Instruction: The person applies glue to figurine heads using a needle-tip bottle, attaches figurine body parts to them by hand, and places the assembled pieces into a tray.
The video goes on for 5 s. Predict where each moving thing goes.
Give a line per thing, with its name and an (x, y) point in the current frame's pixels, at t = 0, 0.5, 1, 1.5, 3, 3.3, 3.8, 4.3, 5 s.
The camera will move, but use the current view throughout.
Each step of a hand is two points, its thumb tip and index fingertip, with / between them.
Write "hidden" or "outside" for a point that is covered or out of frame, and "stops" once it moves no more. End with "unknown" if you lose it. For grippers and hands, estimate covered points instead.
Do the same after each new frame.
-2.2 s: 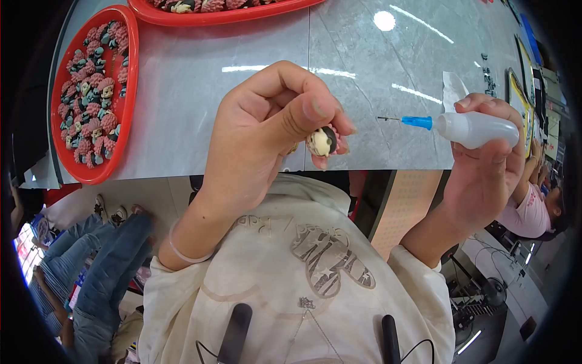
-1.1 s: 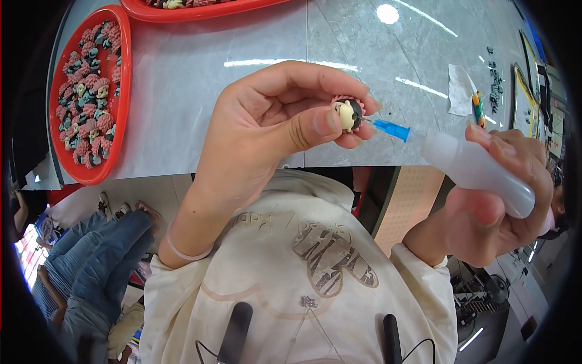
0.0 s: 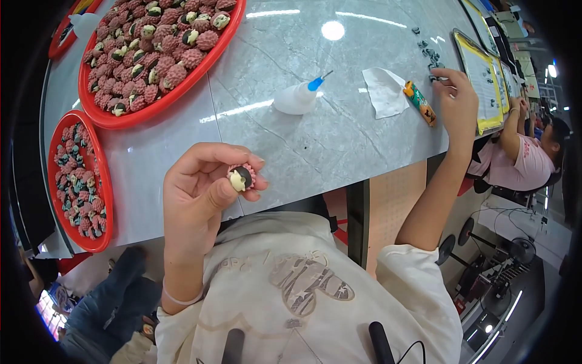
needle-tip glue bottle: (296, 98) (296, 98) (296, 98) (296, 98) (296, 98) (287, 126) (376, 168) (368, 174) (352, 212)
pink figurine head: (241, 177) (239, 177) (258, 213) (263, 227) hidden hidden hidden hidden hidden
pink figurine head: hidden hidden hidden hidden hidden (120, 111) (230, 195) (251, 210) (252, 215)
blue-grey figurine body: hidden (446, 82) (293, 210) (281, 226) hidden hidden hidden hidden hidden
left hand: (230, 181)/(236, 159) (227, 185)/(239, 152) (250, 228)/(257, 178) (262, 248)/(254, 202) (122, 66)/(121, 54) (111, 112)/(125, 100) (225, 210)/(232, 166) (247, 225)/(246, 181) (249, 228)/(250, 188)
right hand: (440, 81)/(439, 70) (456, 85)/(451, 70) (298, 220)/(304, 182) (287, 222)/(294, 220) (355, 127)/(368, 116) (287, 140)/(287, 111) (395, 215)/(390, 126) (409, 188)/(376, 121) (387, 217)/(374, 132)

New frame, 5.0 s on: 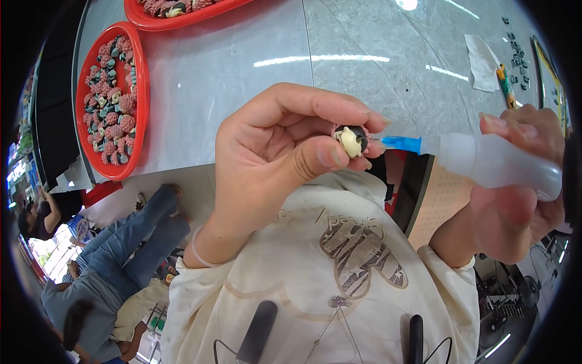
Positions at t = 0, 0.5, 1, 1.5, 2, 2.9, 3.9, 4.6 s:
needle-tip glue bottle: (496, 164) (502, 167) (440, 45) (417, 47) stops
pink figurine head: (351, 140) (351, 140) (363, 141) (340, 143) (366, 140) (376, 165) (358, 147) hidden
blue-grey figurine body: hidden hidden hidden hidden (559, 163) (431, 160) (378, 158) hidden
left hand: (353, 153)/(347, 106) (352, 149)/(348, 102) (352, 152)/(360, 117) (332, 151)/(333, 122) (362, 144)/(364, 105) (373, 174)/(359, 121) (372, 183)/(374, 126) (105, 116)/(92, 98)
right hand: (524, 182)/(508, 84) (536, 164)/(529, 105) (434, 55)/(464, 32) (527, 86)/(530, 79) (562, 187)/(565, 151) (435, 193)/(450, 146) (374, 181)/(400, 163) (364, 108)/(364, 80)

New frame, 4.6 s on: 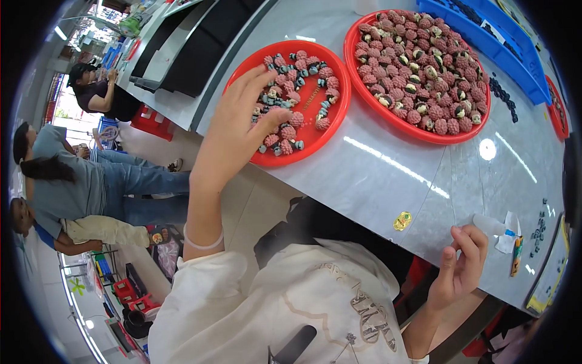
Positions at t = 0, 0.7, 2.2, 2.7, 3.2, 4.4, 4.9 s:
needle-tip glue bottle: (486, 225) (486, 225) (486, 225) (486, 225) (486, 225) (503, 256) (497, 271)
pink figurine head: hidden hidden hidden hidden (455, 77) (450, 228) (450, 228)
right hand: (450, 247)/(456, 231) (443, 224)/(444, 217) (437, 238)/(441, 228) (439, 238)/(441, 228) (457, 251)/(459, 244) (515, 273)/(513, 236) (498, 301)/(513, 259)

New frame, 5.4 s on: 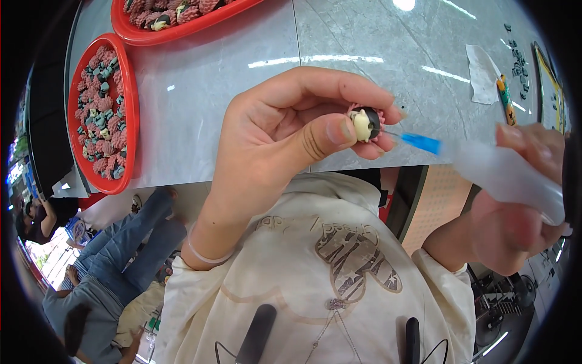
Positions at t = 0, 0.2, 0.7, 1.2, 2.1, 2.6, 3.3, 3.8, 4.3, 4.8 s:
needle-tip glue bottle: (509, 180) (528, 130) (439, 61) (439, 61) (439, 61) (439, 61) (439, 61) (439, 61) (490, 128) (511, 147)
pink figurine head: (366, 124) (366, 121) (354, 130) (359, 141) (394, 192) (372, 154) hidden hidden hidden hidden
pink figurine head: hidden hidden hidden hidden hidden hidden hidden outside (367, 126) (365, 129)
blue-grey figurine body: hidden hidden hidden (520, 76) (419, 199) (378, 168) hidden hidden hidden hidden
left hand: (359, 119)/(372, 89) (363, 119)/(374, 89) (348, 132)/(353, 102) (354, 147)/(359, 114) (394, 233)/(381, 156) (387, 182)/(386, 111) (126, 2)/outside outside (367, 134)/(371, 94) (370, 134)/(371, 97)
right hand: (522, 221)/(538, 144) (537, 153)/(533, 113) (456, 74)/(471, 55) (520, 80)/(521, 71) (428, 195)/(447, 203) (393, 198)/(416, 156) (460, 132)/(467, 119) (465, 76)/(471, 51) (490, 160)/(493, 90) (530, 182)/(513, 109)

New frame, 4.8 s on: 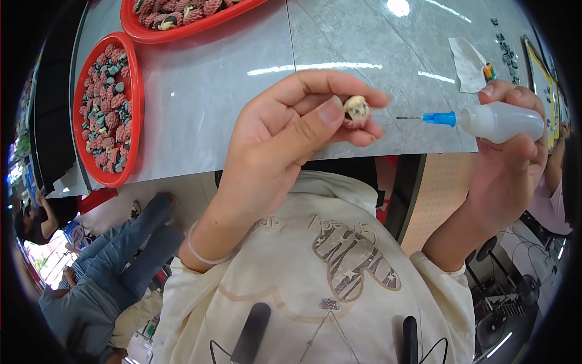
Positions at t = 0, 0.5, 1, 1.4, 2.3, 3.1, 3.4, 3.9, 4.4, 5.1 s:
needle-tip glue bottle: (500, 122) (490, 121) (474, 119) (487, 163) (418, 56) stops
pink figurine head: (356, 111) (345, 121) (347, 125) (350, 129) (352, 138) (351, 132) (370, 134) (364, 151) (359, 155) (333, 147)
blue-grey figurine body: hidden hidden hidden hidden hidden hidden (472, 137) (391, 158) (381, 158) (335, 172)
left hand: (359, 110)/(362, 85) (350, 134)/(348, 91) (334, 120)/(353, 91) (340, 121)/(362, 97) (349, 136)/(356, 118) (347, 126)/(349, 104) (362, 131)/(363, 102) (362, 159)/(352, 115) (359, 190)/(341, 134) (344, 222)/(344, 117)
right hand: (524, 153)/(500, 90) (524, 144)/(489, 86) (530, 185)/(496, 94) (519, 202)/(514, 113) (422, 72)/(451, 46) (526, 97)/(525, 86) (488, 150)/(477, 114) (393, 179)/(418, 147) (374, 177)/(404, 152) (332, 217)/(399, 153)

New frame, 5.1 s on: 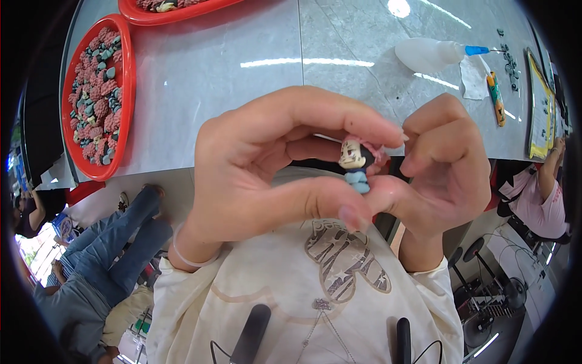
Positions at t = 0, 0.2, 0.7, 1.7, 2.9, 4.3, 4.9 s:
needle-tip glue bottle: (429, 55) (429, 55) (429, 55) (429, 55) (445, 70) (492, 189) (459, 74)
pink figurine head: (356, 155) (180, 108) hidden hidden hidden hidden hidden
pink figurine head: hidden hidden hidden hidden (258, 55) (362, 143) (369, 142)
blue-grey figurine body: (357, 181) (193, 130) hidden hidden hidden hidden hidden
left hand: (370, 237)/(364, 121) (196, 163)/(191, 67) (71, 103)/(62, 89) (101, 74)/(93, 45) (251, 62)/(259, 19) (351, 138)/(366, 108) (363, 143)/(367, 117)
right hand: (342, 224)/(413, 161) (372, 223)/(432, 156) (454, 129)/(458, 128) (435, 121)/(444, 129) (416, 84)/(423, 55) (500, 230)/(513, 153) (452, 88)/(478, 72)

